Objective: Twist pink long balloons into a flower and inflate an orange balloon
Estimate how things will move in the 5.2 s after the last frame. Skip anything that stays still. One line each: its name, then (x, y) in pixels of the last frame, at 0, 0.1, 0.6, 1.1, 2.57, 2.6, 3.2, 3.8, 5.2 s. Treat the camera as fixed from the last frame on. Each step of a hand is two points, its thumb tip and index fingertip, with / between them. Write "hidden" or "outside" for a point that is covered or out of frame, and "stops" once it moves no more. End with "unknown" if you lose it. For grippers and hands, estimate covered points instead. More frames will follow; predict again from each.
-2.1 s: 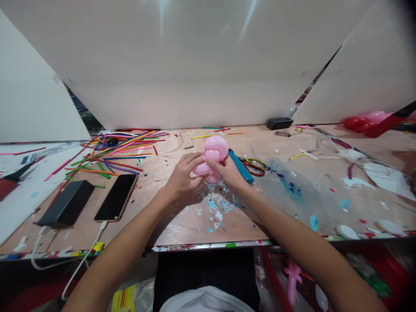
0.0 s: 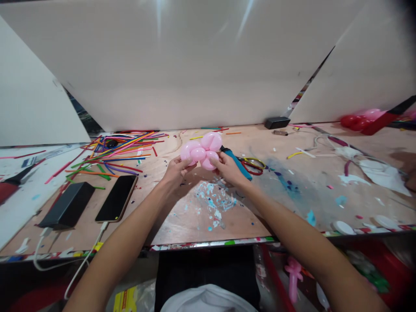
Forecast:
pink balloon flower: (202, 152) (202, 152) (203, 151) (200, 153) (194, 160) (194, 160) (198, 165) (201, 164) (199, 155)
left hand: (195, 158)/(193, 156) (195, 159)/(193, 156) (197, 164)/(196, 158) (196, 164)/(197, 158) (197, 163)/(193, 156) (199, 164)/(194, 157) (201, 173)/(200, 164) (201, 177)/(200, 161) (197, 164)/(195, 160)
right hand: (209, 157)/(209, 158) (210, 156)/(209, 159) (211, 156)/(210, 157) (210, 156)/(210, 157) (209, 163)/(212, 147) (208, 164)/(211, 148) (208, 163)/(206, 154) (213, 162)/(210, 154) (209, 161)/(215, 150)

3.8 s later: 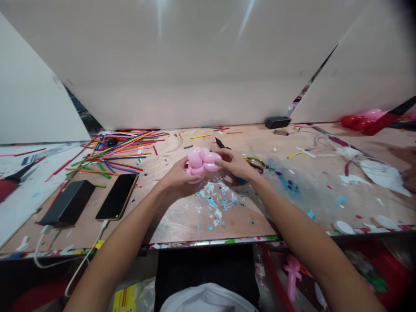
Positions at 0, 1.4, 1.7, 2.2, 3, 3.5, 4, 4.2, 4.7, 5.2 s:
pink balloon flower: (202, 163) (200, 154) (206, 166) (205, 167) (203, 168) (202, 157) (204, 151) (203, 150) (199, 154) (195, 157)
left hand: (202, 176)/(201, 161) (198, 163)/(196, 159) (201, 167)/(202, 164) (196, 163)/(201, 164) (198, 169)/(197, 151) (199, 166)/(196, 158) (202, 161)/(197, 154) (195, 155)/(194, 156) (196, 156)/(192, 153) (194, 153)/(188, 152)
right hand: (214, 161)/(211, 153) (210, 160)/(216, 149) (202, 173)/(206, 156) (204, 170)/(209, 162) (208, 162)/(206, 157) (206, 162)/(217, 151) (207, 163)/(212, 155) (209, 158)/(212, 149) (202, 166)/(208, 157) (195, 171)/(199, 166)

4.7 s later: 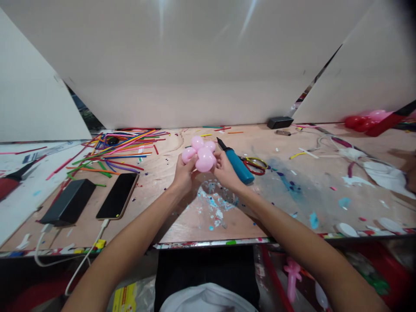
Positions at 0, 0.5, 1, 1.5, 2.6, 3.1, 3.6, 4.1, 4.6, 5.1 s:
pink balloon flower: (200, 153) (196, 157) (197, 160) (199, 162) (195, 166) (206, 165) (204, 163) (207, 167) (205, 163) (204, 164)
left hand: (198, 155)/(193, 153) (195, 153)/(189, 151) (195, 149)/(191, 152) (193, 150)/(190, 153) (196, 157)/(190, 151) (209, 173)/(205, 161) (191, 152)/(194, 157) (207, 167)/(204, 158) (192, 151)/(196, 156) (189, 151)/(194, 158)
right hand: (204, 166)/(210, 156) (196, 171)/(200, 166) (205, 171)/(204, 161) (208, 171)/(204, 165) (200, 172)/(202, 165) (214, 154)/(208, 161) (217, 152)/(215, 158) (208, 153)/(204, 160) (211, 153)/(211, 159) (210, 155)/(211, 159)

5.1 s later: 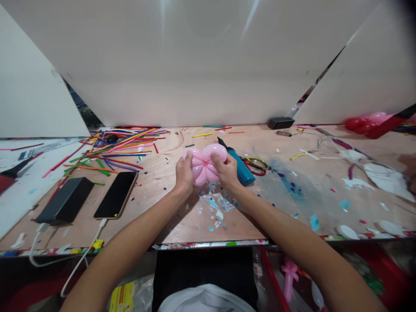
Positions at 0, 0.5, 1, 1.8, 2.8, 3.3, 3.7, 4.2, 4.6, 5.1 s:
pink balloon flower: (205, 164) (204, 165) (205, 164) (206, 165) (206, 164) (206, 165) (207, 161) (205, 162) (210, 156) (209, 156)
left hand: (190, 150)/(194, 158) (194, 151)/(195, 156) (196, 152)/(196, 157) (196, 152)/(197, 155) (198, 154)/(197, 152) (200, 156)/(196, 151) (211, 174)/(195, 142) (211, 166)/(195, 145) (210, 168)/(204, 151) (216, 166)/(196, 153)

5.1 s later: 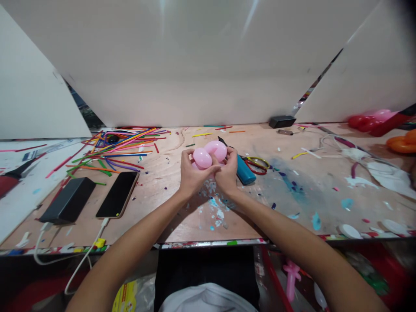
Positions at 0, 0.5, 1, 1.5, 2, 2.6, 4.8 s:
pink balloon flower: (209, 155) (208, 158) (208, 158) (208, 159) (208, 164) (208, 166) (207, 160)
left hand: (216, 166)/(196, 152) (203, 153)/(201, 151) (200, 149)/(200, 152) (203, 153)/(202, 150) (206, 171)/(206, 163) (196, 160)/(197, 164) (205, 155)/(205, 159)
right hand: (211, 153)/(221, 149) (220, 147)/(222, 147) (217, 150)/(221, 142) (216, 150)/(219, 145) (211, 155)/(210, 155) (210, 155)/(211, 155) unknown

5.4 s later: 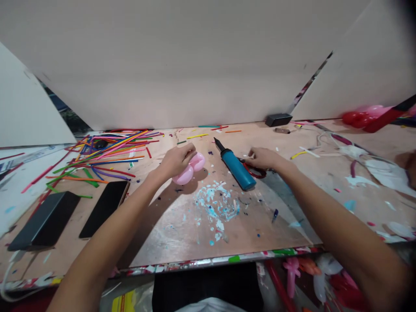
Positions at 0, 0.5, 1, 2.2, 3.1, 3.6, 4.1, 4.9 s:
pink balloon flower: (189, 169) (193, 175) (201, 171) (203, 183) (204, 184) (201, 185) (205, 175) hidden
red and yellow scissors: (254, 167) (262, 153) (236, 171) (232, 183) (232, 183) (262, 170) (262, 171) (272, 178)
left hand: (194, 153)/(193, 156) (198, 160)/(197, 163) (202, 159)/(200, 165) (204, 161)/(203, 165) (207, 164)/(204, 166) (186, 145)/(187, 143) (206, 181)/(202, 179) (201, 183)/(196, 185)
right hand: (243, 162)/(248, 159) (251, 162)/(253, 160) (223, 177)/(231, 173) (230, 186)/(237, 187) (230, 185)/(237, 188) (259, 175)/(262, 177) (250, 170)/(251, 169) (200, 184)/(197, 184)

